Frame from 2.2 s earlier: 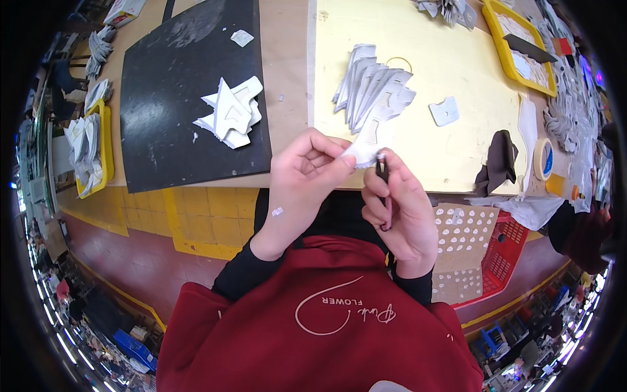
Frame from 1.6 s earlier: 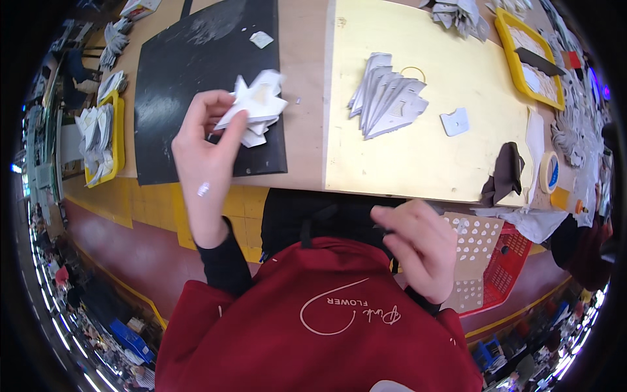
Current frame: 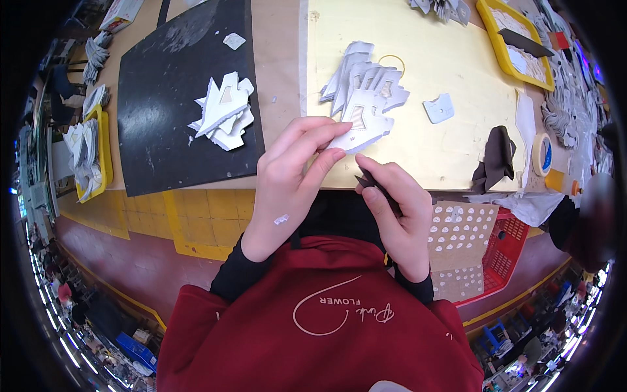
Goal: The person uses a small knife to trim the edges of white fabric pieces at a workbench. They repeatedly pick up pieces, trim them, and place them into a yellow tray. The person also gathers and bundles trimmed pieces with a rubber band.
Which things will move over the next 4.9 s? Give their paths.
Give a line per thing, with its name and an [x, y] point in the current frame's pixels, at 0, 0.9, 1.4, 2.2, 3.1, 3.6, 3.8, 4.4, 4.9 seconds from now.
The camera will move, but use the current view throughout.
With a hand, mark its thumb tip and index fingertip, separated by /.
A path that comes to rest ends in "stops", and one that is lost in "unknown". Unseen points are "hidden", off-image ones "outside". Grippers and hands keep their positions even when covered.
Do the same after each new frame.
small black thread snips: [378, 189] [368, 173] [367, 168] [358, 171] [316, 206] [390, 251] [415, 240] [420, 194] [418, 133]
white fabric piece: [362, 122] [343, 157] [343, 155] [339, 156] [261, 111] [225, 93] [214, 93] stops
white fabric piece: hidden [370, 124] [370, 124] [370, 124] [370, 124] [370, 124] [370, 124] [288, 128] [372, 117]
left hand: [338, 152]/[343, 128] [320, 155]/[330, 140] [323, 155]/[334, 141] [331, 156]/[336, 146] [350, 144]/[356, 122] [209, 112]/[207, 100] [276, 118]/[270, 103] [262, 140]/[258, 133] [362, 132]/[356, 107]
right hand: [366, 189]/[364, 151] [357, 174]/[355, 145] [354, 173]/[354, 146] [357, 176]/[349, 154] [327, 222]/[309, 207] [377, 254]/[383, 220] [408, 252]/[413, 223] [402, 195]/[409, 167] [399, 125]/[406, 127]

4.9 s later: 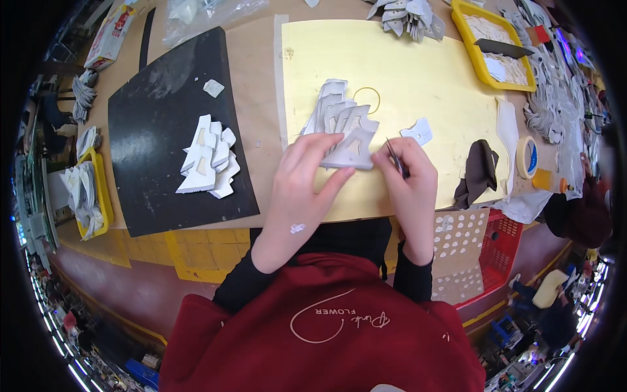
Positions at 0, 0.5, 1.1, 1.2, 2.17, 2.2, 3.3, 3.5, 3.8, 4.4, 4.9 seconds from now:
small black thread snips: [397, 161] [356, 173] [352, 198] [347, 197] hidden hidden [396, 218] [407, 204] [398, 191] [368, 202] [363, 207]
white fabric piece: [351, 152] [336, 187] [318, 185] [317, 185] [321, 150] [321, 148] [198, 145] stops
white fabric piece: [359, 127] [359, 127] [359, 127] [359, 127] [359, 127] [359, 127] [362, 139] [358, 173] [352, 181] [326, 187] [326, 189]
left hand: [342, 168]/[334, 145] [336, 191]/[333, 186] [321, 191]/[304, 190] [320, 192]/[303, 192] [312, 173]/[300, 172] [312, 171]/[300, 170] [345, 154]/[338, 147] [343, 192]/[334, 184] [339, 204]/[333, 194] [330, 196]/[314, 190] [332, 197]/[312, 194]
right hand: [377, 155]/[385, 156] [341, 178]/[334, 180] [345, 201]/[336, 178] [343, 201]/[335, 181] [349, 212]/[341, 196] [338, 221]/[328, 204] [370, 226]/[376, 193] [374, 202]/[389, 167] [365, 191]/[374, 171] [354, 202]/[354, 172] [346, 210]/[346, 184]

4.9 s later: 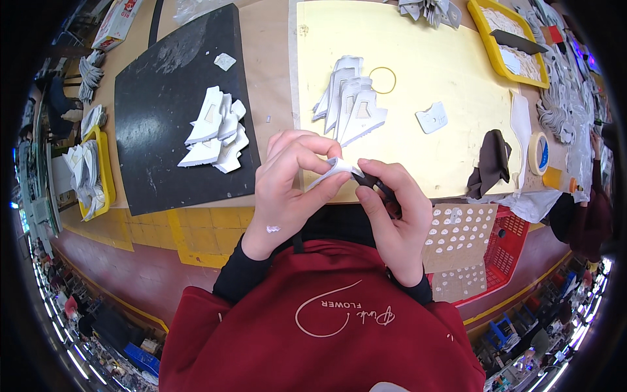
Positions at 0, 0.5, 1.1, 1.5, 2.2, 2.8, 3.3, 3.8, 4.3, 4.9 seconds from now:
small black thread snips: [377, 187] [377, 188] [374, 180] [375, 183] [375, 184] [367, 172] [337, 203] [389, 206] [398, 203] [393, 175]
white fabric piece: [338, 168] [340, 171] [345, 171] [343, 170] [333, 153] [343, 161] [358, 126] [204, 113] [202, 151] [202, 151]
white fabric piece: [362, 117] [362, 117] [362, 117] [362, 117] [362, 117] [362, 117] [362, 117] [362, 117] [365, 133] [356, 170]
left hand: [344, 176]/[324, 171] [346, 178]/[323, 175] [346, 178]/[327, 175] [346, 176]/[327, 176] [340, 161]/[316, 167] [347, 169]/[328, 172] [338, 140]/[331, 138] [193, 129]/[174, 129] [352, 146]/[342, 139] [349, 176]/[343, 164]
right hand: [359, 190]/[361, 161] [359, 193]/[359, 168] [364, 190]/[360, 168] [360, 191]/[359, 168] [371, 195]/[369, 164] [359, 181]/[355, 152] [335, 219]/[314, 204] [370, 212]/[370, 179] [376, 209]/[382, 177] [372, 176]/[366, 161]

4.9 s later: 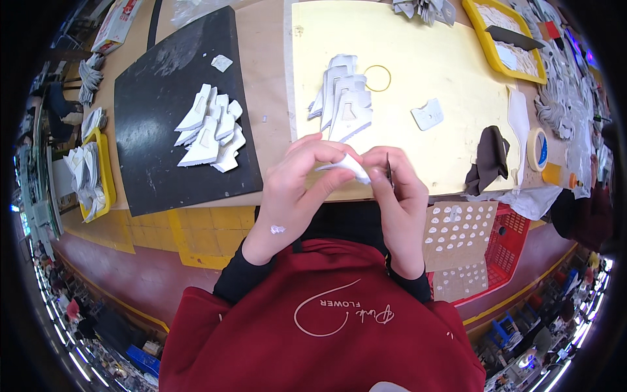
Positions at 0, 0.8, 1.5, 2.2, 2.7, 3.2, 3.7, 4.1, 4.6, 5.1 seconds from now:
small black thread snips: [389, 172] [375, 184] [317, 217] [383, 208] [392, 165] [381, 185] [376, 184] [366, 186] [359, 173] [359, 192]
white fabric piece: [351, 167] [337, 165] [345, 129] [204, 119] stops
white fabric piece: [351, 117] [351, 117] [351, 117] [351, 120] [364, 189] [337, 164] [337, 166] [347, 139] [353, 143] [343, 140]
left hand: [345, 173]/[339, 161] [341, 169]/[328, 166] [320, 142]/[309, 142] [349, 142]/[336, 119] [350, 193]/[344, 182] [342, 172]/[327, 162] [343, 174]/[329, 169] [328, 153]/[319, 152] [336, 163]/[327, 159] [330, 154]/[321, 153]
right hand: [368, 174]/[362, 158] [358, 184]/[358, 158] [322, 232]/[295, 218] [364, 214]/[362, 179] [365, 172]/[364, 144] [365, 185]/[368, 152] [361, 186]/[355, 162] [353, 195]/[349, 170] [349, 179]/[348, 154] [350, 206]/[342, 184]

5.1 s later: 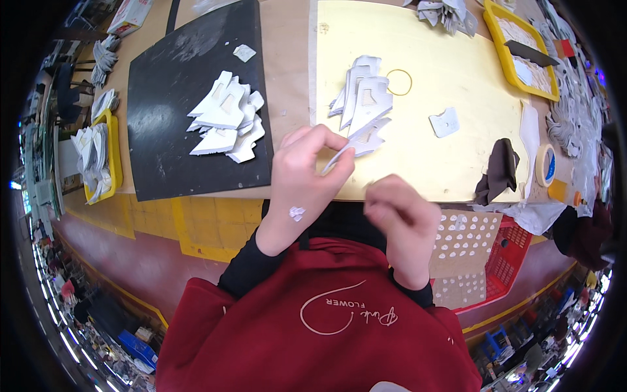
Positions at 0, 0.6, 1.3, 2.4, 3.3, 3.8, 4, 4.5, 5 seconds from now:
small black thread snips: [375, 193] [374, 214] [415, 183] [385, 194] [340, 212] [413, 192] [405, 211] [405, 204] [417, 197]
white fabric piece: [362, 140] [215, 104] [210, 107] [210, 107] [210, 107] hidden hidden hidden hidden
white fabric piece: [371, 101] [371, 101] [374, 178] [354, 172] [358, 129] [215, 105] stops
white fabric piece: hidden hidden [363, 95] [363, 95] [363, 95] [363, 95] [368, 94] [369, 99] [379, 131]
left hand: [348, 153]/[339, 152] [200, 114]/[188, 110] [359, 182]/[354, 171] [365, 183]/[351, 170] [342, 141]/[332, 138] [294, 111]/[275, 90] [359, 113]/[346, 96] [356, 122]/[345, 111] [354, 144]/[347, 133]
right hand: [365, 206]/[360, 184] [367, 223]/[357, 191] [384, 180]/[404, 139] [375, 199]/[375, 172] [341, 229]/[315, 208] [403, 207]/[407, 168] [386, 220]/[389, 186] [389, 210]/[390, 177] [393, 201]/[402, 168]

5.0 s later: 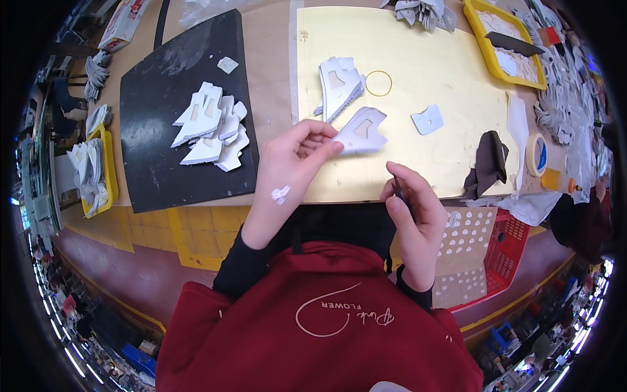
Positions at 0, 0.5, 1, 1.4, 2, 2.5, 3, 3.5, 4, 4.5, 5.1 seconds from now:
small black thread snips: [402, 196] [375, 189] [381, 186] [376, 191] [378, 194] [371, 183] [370, 183] [381, 188] [391, 193] [425, 197] [411, 186]
white fabric piece: [361, 133] [347, 161] [342, 159] [343, 161] [344, 162] [345, 163] [344, 162] [362, 137] [368, 147] [384, 173] [377, 166]
left hand: [337, 148]/[331, 137] [340, 164]/[338, 159] [340, 167]/[332, 162] [340, 171]/[333, 165] [344, 174]/[334, 167] [343, 174]/[335, 168] [343, 176]/[336, 168] [345, 143]/[340, 132] [349, 152]/[345, 142] [358, 185]/[366, 170] [341, 164]/[352, 154]
right hand: [378, 201]/[385, 167] [352, 193]/[354, 156] [366, 186]/[367, 155] [359, 192]/[357, 167] [362, 193]/[357, 171] [361, 190]/[360, 167] [361, 191]/[358, 169] [354, 202]/[348, 182] [368, 191]/[383, 144] [399, 174]/[410, 174] [385, 170]/[393, 177]

